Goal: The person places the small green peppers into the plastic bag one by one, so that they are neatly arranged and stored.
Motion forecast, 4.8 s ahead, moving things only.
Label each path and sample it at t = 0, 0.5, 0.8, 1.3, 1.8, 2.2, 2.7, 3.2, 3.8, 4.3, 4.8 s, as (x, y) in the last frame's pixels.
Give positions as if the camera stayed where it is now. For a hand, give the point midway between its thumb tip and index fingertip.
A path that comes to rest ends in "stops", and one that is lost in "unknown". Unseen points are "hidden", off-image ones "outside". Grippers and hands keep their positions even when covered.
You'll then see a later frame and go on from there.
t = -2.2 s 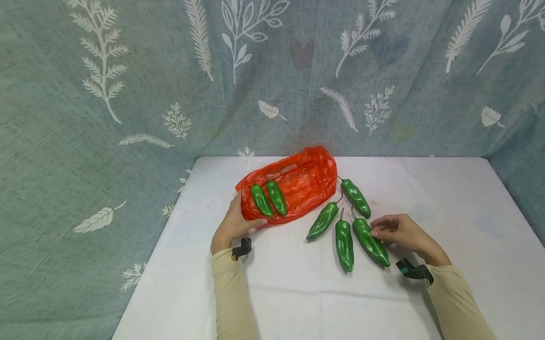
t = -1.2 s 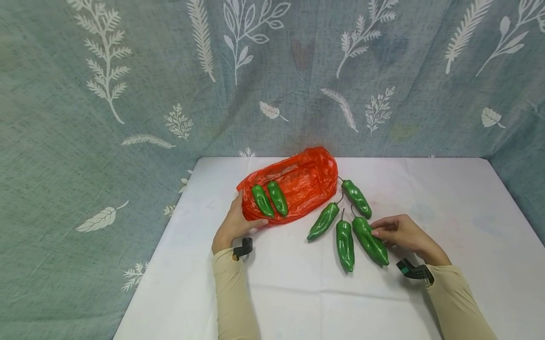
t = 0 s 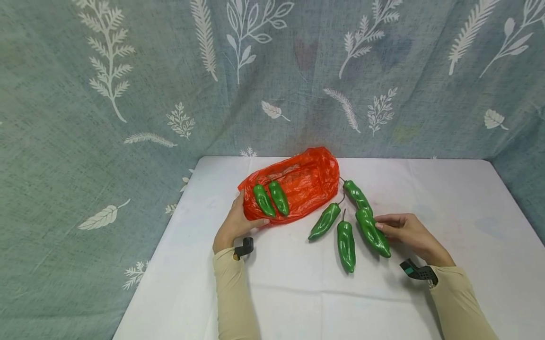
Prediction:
green pepper: (372, 234) (369, 230) (363, 221) (352, 205) (341, 194) (332, 188) (322, 183) (311, 182) (301, 183) (297, 186) (295, 190)
right hand: (362, 223) (359, 219) (354, 210) (345, 197) (334, 186) (325, 180) (315, 175) (305, 174) (294, 175) (289, 178) (287, 182)

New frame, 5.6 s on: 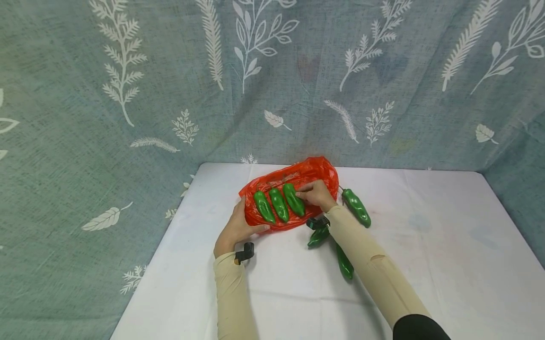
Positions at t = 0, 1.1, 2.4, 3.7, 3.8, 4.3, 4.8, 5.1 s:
right hand: (286, 193) (282, 197) (281, 191) (327, 182) (332, 182) (351, 187) (354, 196) (352, 199)

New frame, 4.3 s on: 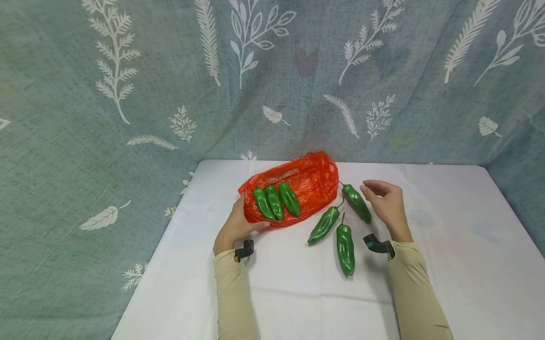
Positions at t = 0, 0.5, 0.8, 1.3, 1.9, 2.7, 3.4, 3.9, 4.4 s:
right hand: (351, 183) (354, 192) (352, 195) (347, 199) (345, 199) (355, 195) (357, 198) stops

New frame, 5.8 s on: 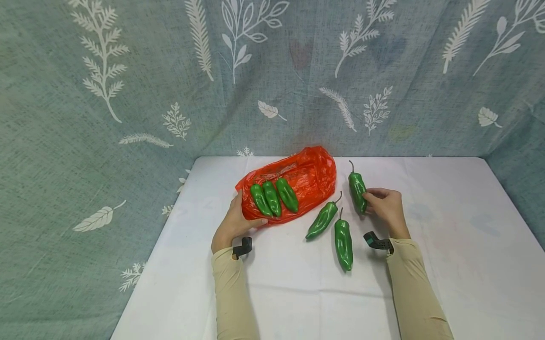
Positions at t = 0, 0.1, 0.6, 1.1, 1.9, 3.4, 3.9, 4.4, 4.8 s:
green pepper: (359, 193) (358, 193) (356, 191) (353, 190) (350, 188) (328, 182) (319, 180) (314, 178) (308, 179)
right hand: (354, 193) (354, 192) (353, 191) (350, 190) (348, 188) (325, 181) (316, 178) (311, 175) (304, 176)

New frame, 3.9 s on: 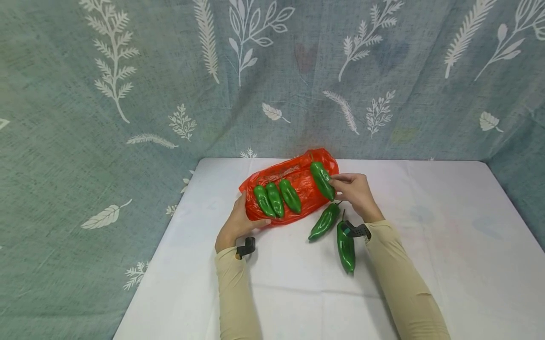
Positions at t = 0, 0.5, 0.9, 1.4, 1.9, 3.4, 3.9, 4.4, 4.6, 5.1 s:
green pepper: (323, 181) (318, 179) (311, 180) (307, 184) (305, 187) (301, 193) stops
right hand: (319, 179) (314, 176) (308, 177) (302, 180) (299, 184) (295, 189) (297, 185) (303, 178) (308, 177) (322, 181)

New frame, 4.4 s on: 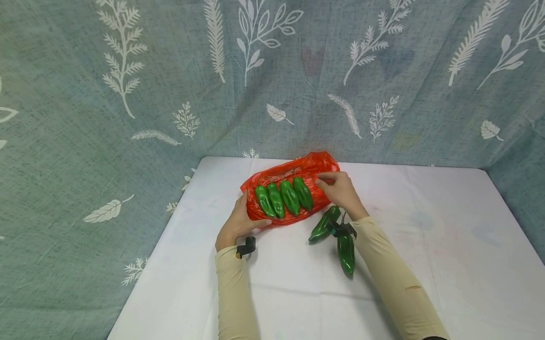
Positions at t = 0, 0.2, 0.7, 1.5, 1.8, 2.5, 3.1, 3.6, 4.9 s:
right hand: (306, 179) (311, 178) (325, 183) (341, 204) (343, 210) (338, 223) (336, 234) (337, 237) (328, 237)

